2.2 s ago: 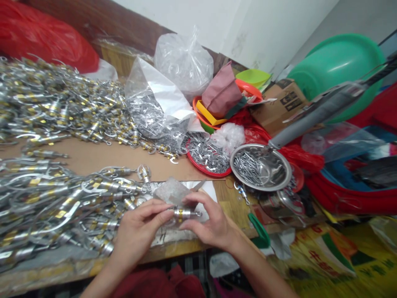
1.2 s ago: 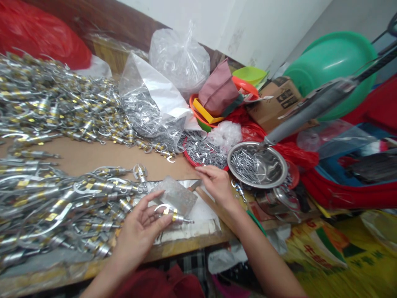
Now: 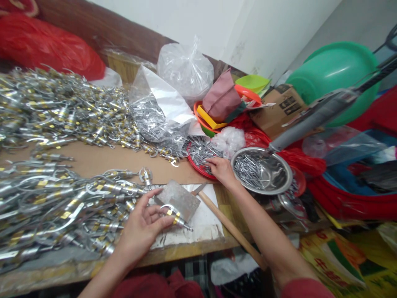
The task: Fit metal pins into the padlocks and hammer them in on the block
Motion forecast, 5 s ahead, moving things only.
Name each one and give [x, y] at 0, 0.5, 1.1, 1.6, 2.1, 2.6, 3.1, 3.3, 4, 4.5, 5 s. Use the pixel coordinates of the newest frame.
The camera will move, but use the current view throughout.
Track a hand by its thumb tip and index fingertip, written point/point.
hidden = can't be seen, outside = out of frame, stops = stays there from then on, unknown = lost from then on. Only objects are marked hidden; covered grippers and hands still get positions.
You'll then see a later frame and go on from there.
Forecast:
small hammer with wooden handle: [226, 222] [226, 222] [226, 222] [221, 213] [217, 228] [226, 218] [229, 222] stops
left hand: [175, 214]/[162, 190] [175, 215]/[162, 190] [175, 215]/[162, 189] [175, 214]/[162, 188] [175, 216]/[159, 188] [175, 216]/[173, 217] [175, 218]/[179, 217] [176, 220]/[179, 215] [174, 218]/[175, 206] [174, 218]/[181, 218] [175, 217]/[177, 221]
right hand: [207, 164]/[204, 162] [190, 199]/[189, 201] [171, 206]/[166, 203] [219, 215]/[216, 207] [219, 237]/[204, 217] [222, 208]/[218, 201] [207, 165]/[205, 163] [214, 166]/[209, 161] [198, 184]/[196, 185] [186, 212]/[179, 215] [193, 228]/[176, 225]

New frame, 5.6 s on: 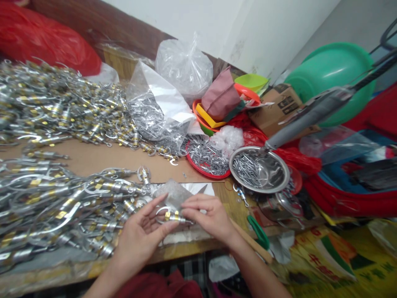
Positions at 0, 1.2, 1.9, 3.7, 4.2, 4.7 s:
silver hook-shaped padlock with yellow band: [174, 215] [172, 214] [172, 214] [161, 213] hidden hidden
small hammer with wooden handle: [234, 225] hidden hidden [220, 212] [239, 221] [239, 221]
left hand: [175, 222]/[167, 197] [174, 219]/[160, 188] [174, 219]/[160, 189] [157, 215]/[140, 182] unknown
right hand: [182, 208]/[178, 206] [181, 212]/[173, 213] [168, 204]/[164, 206] [219, 215]/[214, 198] [185, 170]/[183, 169] [168, 164]/[167, 162]

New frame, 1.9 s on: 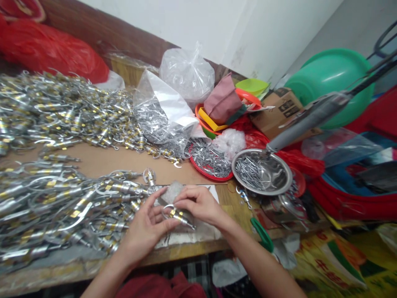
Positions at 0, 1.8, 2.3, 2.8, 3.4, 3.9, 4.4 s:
silver hook-shaped padlock with yellow band: [177, 214] [168, 212] hidden hidden hidden hidden hidden
silver hook-shaped padlock with yellow band: hidden hidden hidden hidden [191, 169] [187, 200] [180, 204]
small hammer with wooden handle: hidden [224, 213] [246, 219] stops
left hand: [180, 219]/[166, 190] [164, 214]/[147, 183] unknown
right hand: [174, 205]/[170, 206] [223, 216]/[218, 199] [189, 172]/[187, 171] [173, 166]/[171, 165] [191, 168]/[188, 165] [213, 162]/[213, 162] [186, 188]/[183, 189]

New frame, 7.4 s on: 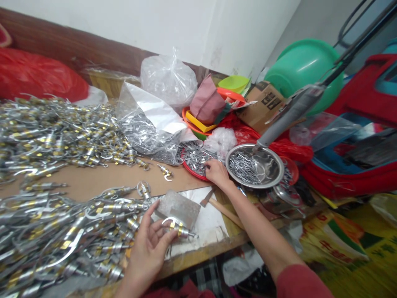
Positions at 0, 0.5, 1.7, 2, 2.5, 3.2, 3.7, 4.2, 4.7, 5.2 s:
small hammer with wooden handle: [231, 216] hidden [230, 216] [225, 216] [243, 232] [243, 232] [225, 221] [227, 219] [226, 218] [217, 216]
right hand: [207, 168]/[203, 165] [182, 217]/[180, 220] [227, 217]/[225, 209] [219, 213]/[217, 205] [190, 199]/[188, 202] [183, 232]/[177, 227] [210, 217]/[202, 201] [226, 223]/[217, 208] [225, 225]/[218, 205] [195, 204]/[194, 191]

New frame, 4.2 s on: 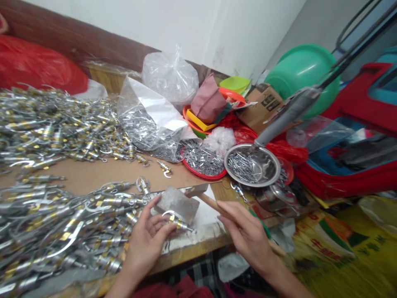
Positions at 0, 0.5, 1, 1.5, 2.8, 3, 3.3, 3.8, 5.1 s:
small hammer with wooden handle: [226, 214] [226, 214] [217, 212] [191, 187] [222, 216] [219, 230] [224, 232] [232, 223] [232, 223]
left hand: [176, 220]/[159, 197] [176, 220]/[159, 197] [177, 219]/[160, 197] [176, 221]/[161, 197] [176, 220]/[160, 197] [177, 220]/[159, 197] [177, 220]/[163, 199] [177, 223]/[178, 222] [176, 223]/[175, 207]
right hand: [225, 218]/[217, 204] [224, 220]/[219, 200] [195, 200]/[193, 187] [185, 206]/[177, 209] [225, 224]/[215, 205] [224, 234]/[207, 217] [224, 233]/[215, 215] [209, 176]/[206, 175] [184, 216]/[181, 194]

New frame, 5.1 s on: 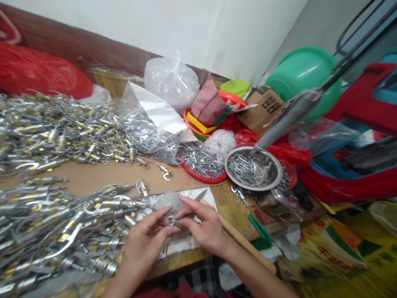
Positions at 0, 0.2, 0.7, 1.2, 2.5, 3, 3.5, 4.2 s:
small hammer with wooden handle: [230, 229] [230, 229] [230, 229] [230, 229] [230, 229] [230, 229] [230, 229] [225, 221]
left hand: [174, 226]/[173, 210] [173, 227]/[179, 222] [175, 225]/[176, 231] [177, 232]/[172, 209] [177, 227]/[162, 200] stops
right hand: [181, 220]/[178, 197] [181, 222]/[181, 197] [190, 240]/[178, 237] [184, 234]/[176, 229] [181, 215]/[173, 204] [178, 222]/[172, 219] [177, 218]/[170, 221] [224, 225]/[217, 211]

